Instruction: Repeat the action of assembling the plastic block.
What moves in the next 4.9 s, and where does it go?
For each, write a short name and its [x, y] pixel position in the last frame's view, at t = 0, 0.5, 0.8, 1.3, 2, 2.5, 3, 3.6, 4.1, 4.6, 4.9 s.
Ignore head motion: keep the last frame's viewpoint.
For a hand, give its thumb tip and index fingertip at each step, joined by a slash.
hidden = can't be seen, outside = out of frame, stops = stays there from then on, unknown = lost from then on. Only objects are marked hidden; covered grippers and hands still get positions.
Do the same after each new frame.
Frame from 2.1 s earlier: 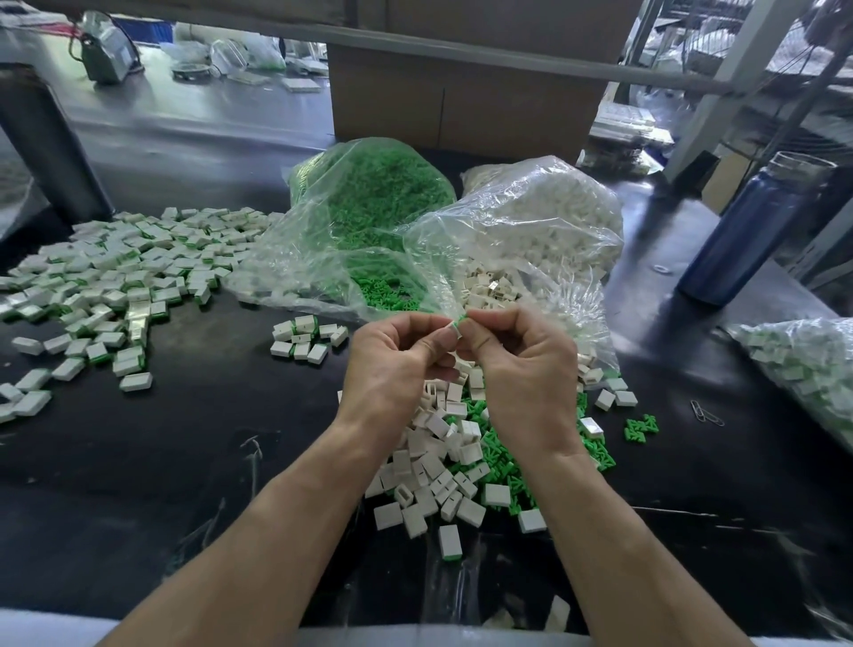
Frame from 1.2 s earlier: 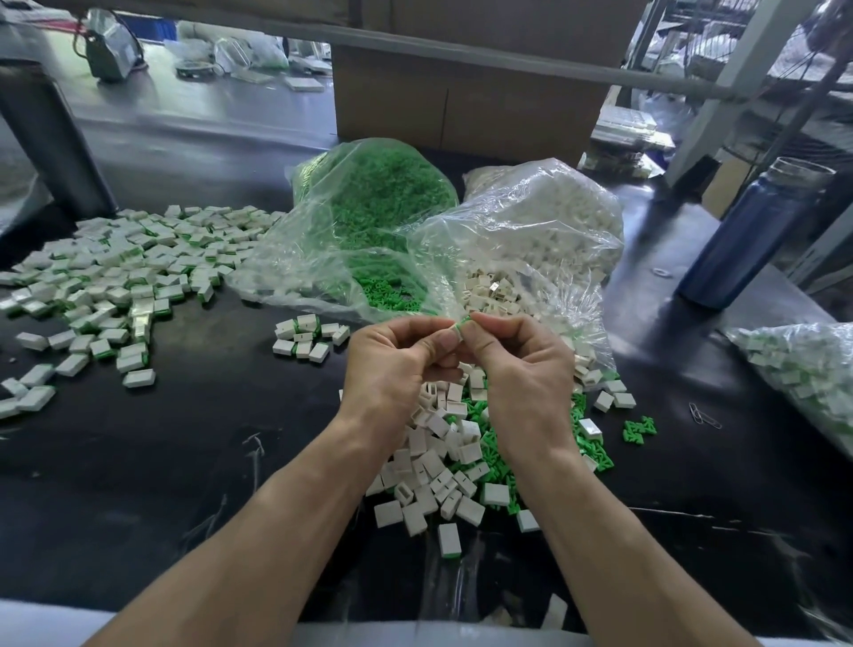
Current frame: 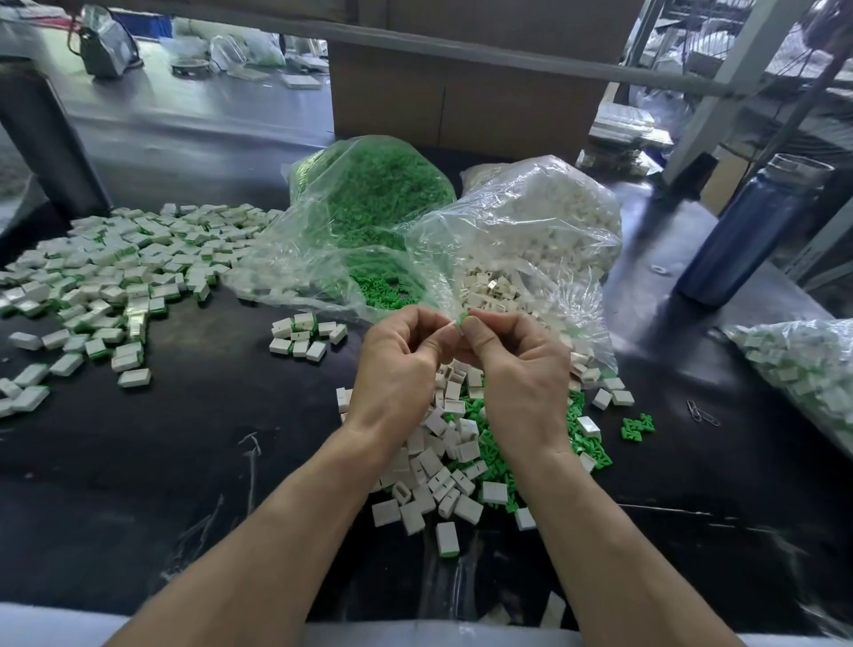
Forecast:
white plastic block shell: [457, 328] [451, 334] [450, 330] [457, 327] [443, 327] [441, 325] [442, 330] [451, 352] [450, 339] [450, 330] [465, 327]
left hand: [454, 328]/[458, 336] [451, 334]/[451, 346] [450, 331]/[452, 342] [453, 325]/[457, 333] [438, 326]/[446, 326] [441, 327]/[448, 325] [435, 338]/[452, 323] [441, 358]/[465, 344] [444, 349]/[461, 333] [451, 333]/[454, 326] [467, 331]/[465, 323]
right hand: [469, 324]/[468, 319] [462, 333]/[459, 334] [464, 329]/[460, 329] [472, 325]/[470, 324] [456, 335]/[453, 338] [456, 330]/[452, 338] [458, 335]/[451, 347] [460, 358]/[465, 370] [462, 347]/[457, 359] [469, 329]/[458, 333] [487, 299]/[445, 361]

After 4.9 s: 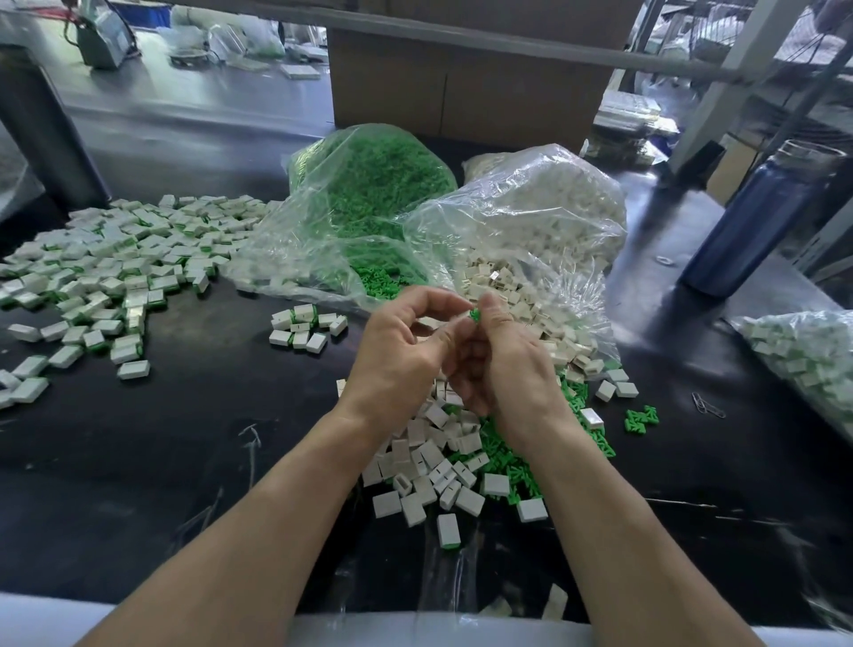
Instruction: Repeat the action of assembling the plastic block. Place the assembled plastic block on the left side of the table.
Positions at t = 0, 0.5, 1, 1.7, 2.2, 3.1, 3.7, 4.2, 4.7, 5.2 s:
white plastic block shell: [467, 317] [486, 323] [493, 321] [487, 321] [467, 305] hidden hidden hidden hidden hidden
green plastic insert: [475, 315] [494, 321] [500, 319] [485, 310] [474, 304] hidden hidden hidden hidden hidden
left hand: [468, 322]/[466, 314] [488, 328]/[487, 322] [495, 330]/[496, 325] [490, 328]/[493, 323] [467, 313]/[468, 305] [374, 316]/[380, 316] [385, 320]/[382, 334] [417, 348]/[413, 351] [417, 347]/[409, 351] [407, 344]/[412, 343]
right hand: [488, 289]/[446, 352] [501, 285]/[456, 343] [511, 297]/[453, 309] [502, 303]/[452, 307] [506, 284]/[474, 320] [485, 311]/[482, 341] [490, 337]/[487, 342] [486, 373]/[491, 369] [488, 329]/[494, 347] [495, 315]/[486, 317]

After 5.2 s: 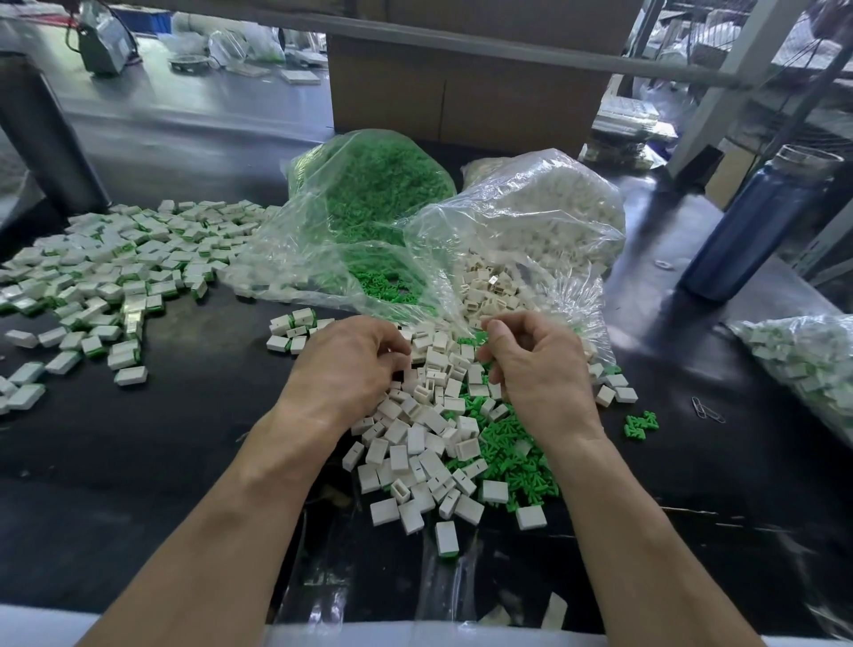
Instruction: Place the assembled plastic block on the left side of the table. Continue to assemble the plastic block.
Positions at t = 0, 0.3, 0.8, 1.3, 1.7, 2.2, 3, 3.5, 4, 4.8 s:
white plastic block shell: hidden hidden [430, 331] [438, 322] [433, 312] [443, 323] [452, 326] [445, 335] [446, 331] [451, 325]
green plastic insert: hidden hidden [468, 323] [454, 319] [456, 318] [456, 318] [462, 317] [454, 330] [450, 325] [457, 321]
left hand: [406, 349]/[411, 348] [418, 362]/[410, 354] [434, 337]/[429, 330] [441, 332]/[443, 318] [438, 324]/[442, 309] [450, 332]/[452, 324] [456, 334]/[454, 331] [446, 343]/[449, 346] [444, 335]/[448, 339] [452, 329]/[456, 329]
right hand: [494, 320]/[484, 322] [481, 325]/[475, 323] [477, 330]/[473, 320] [462, 329]/[460, 313] [463, 323]/[470, 305] [462, 324]/[467, 307] [469, 319]/[466, 302] [461, 333]/[456, 318] [460, 324]/[458, 312] [491, 308]/[468, 306]

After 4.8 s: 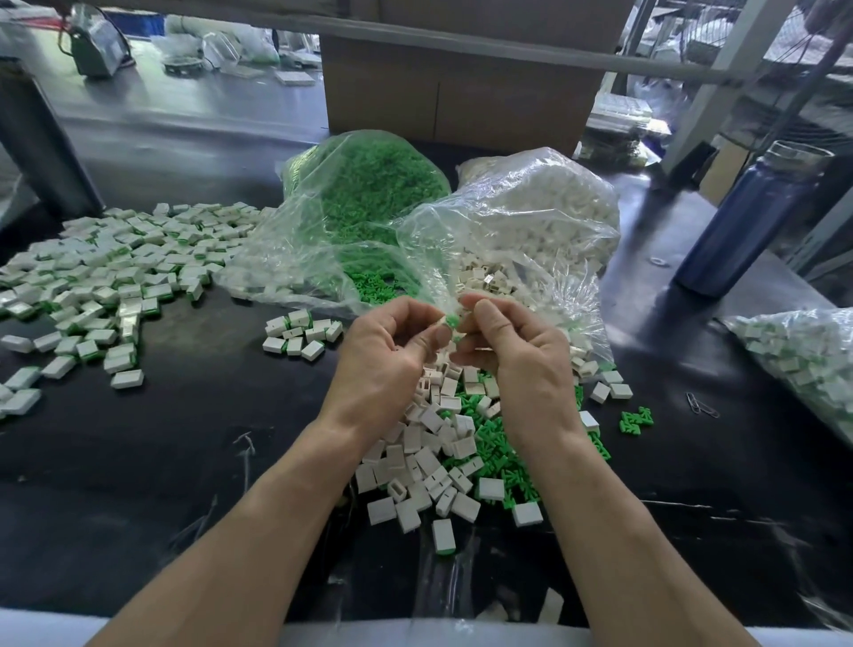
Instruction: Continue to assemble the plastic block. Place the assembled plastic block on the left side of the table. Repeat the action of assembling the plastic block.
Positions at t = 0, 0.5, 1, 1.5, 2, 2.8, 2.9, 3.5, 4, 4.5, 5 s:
white plastic block shell: [445, 324] [478, 330] [477, 332] [481, 330] hidden hidden hidden hidden hidden hidden hidden
green plastic insert: [452, 320] [485, 328] [482, 329] [488, 329] hidden hidden hidden hidden hidden hidden hidden
white plastic block shell: hidden hidden hidden hidden hidden hidden hidden hidden [419, 337] [417, 327] [424, 320]
left hand: [447, 328]/[450, 328] [478, 340]/[478, 342] [480, 343]/[482, 343] [482, 341]/[486, 341] [430, 327]/[428, 319] [384, 325]/[377, 338] [405, 339]/[397, 344] [432, 356]/[435, 349] [425, 336]/[431, 324] [424, 328]/[418, 315] [418, 315]/[419, 305]
right hand: [485, 307]/[462, 305] [492, 299]/[436, 317] [488, 308]/[432, 330] [495, 298]/[437, 322] [466, 314]/[458, 322] [475, 338]/[473, 350] [475, 347]/[474, 353] [474, 366]/[479, 370] [472, 380]/[481, 377] [471, 353]/[477, 351] [471, 329]/[470, 323]

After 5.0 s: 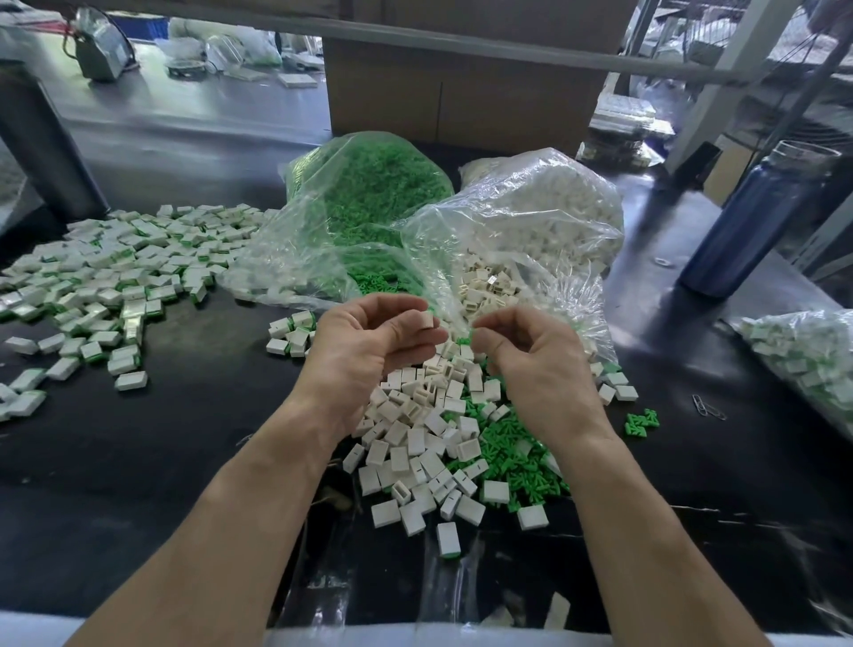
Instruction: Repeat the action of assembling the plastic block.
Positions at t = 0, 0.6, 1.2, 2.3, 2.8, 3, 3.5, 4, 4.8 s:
white plastic block shell: [428, 321] [430, 323] [440, 326] [442, 332] [442, 342] [445, 333] [445, 330] [452, 328] [452, 332]
green plastic insert: hidden [459, 323] [456, 326] [456, 327] [458, 340] [460, 332] [460, 323] stops
left hand: [422, 316]/[423, 306] [435, 329]/[436, 307] [445, 334]/[447, 307] [448, 343]/[452, 323] [440, 355]/[454, 337] [450, 347]/[460, 327] [454, 337]/[458, 317] [456, 329]/[452, 307] [459, 337]/[466, 313]
right hand: [475, 330]/[474, 325] [467, 331]/[462, 321] [463, 331]/[463, 325] [461, 332]/[462, 327] [463, 344]/[460, 337] [466, 331]/[468, 322] stops

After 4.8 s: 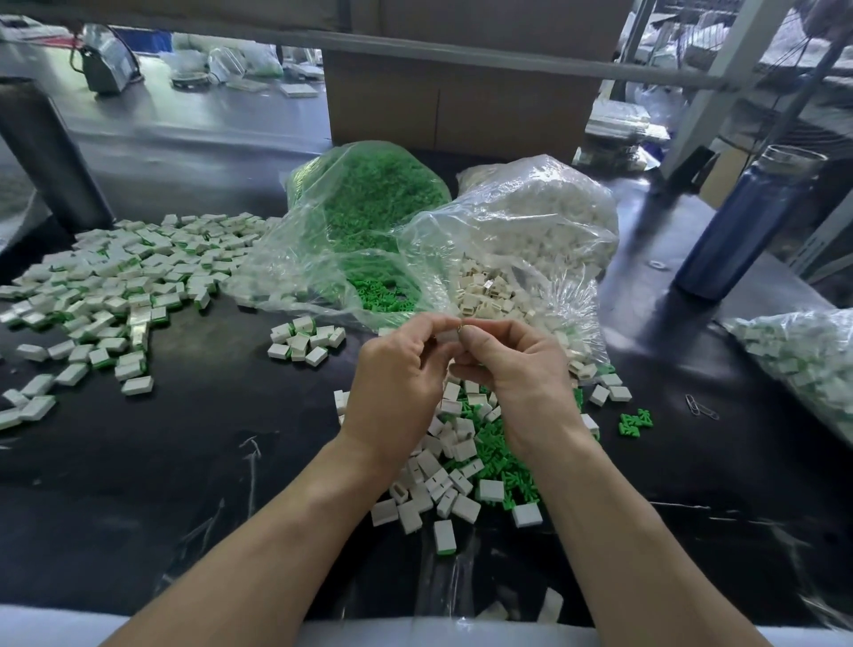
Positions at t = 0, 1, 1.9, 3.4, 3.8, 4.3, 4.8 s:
white plastic block shell: [448, 335] [486, 342] [481, 341] [454, 319] [449, 331] hidden hidden
green plastic insert: [460, 328] [492, 339] [488, 339] [460, 316] [454, 328] hidden hidden
left hand: [454, 340]/[461, 317] [485, 352]/[483, 350] [483, 351]/[486, 353] [461, 327]/[460, 328] [456, 336]/[453, 340] [372, 334]/[376, 330] [321, 321]/[318, 306]
right hand: [464, 330]/[460, 331] [500, 300]/[455, 343] [493, 315]/[444, 330] [492, 300]/[473, 322] [459, 328]/[459, 329] [475, 326]/[472, 346] [489, 332]/[489, 358]

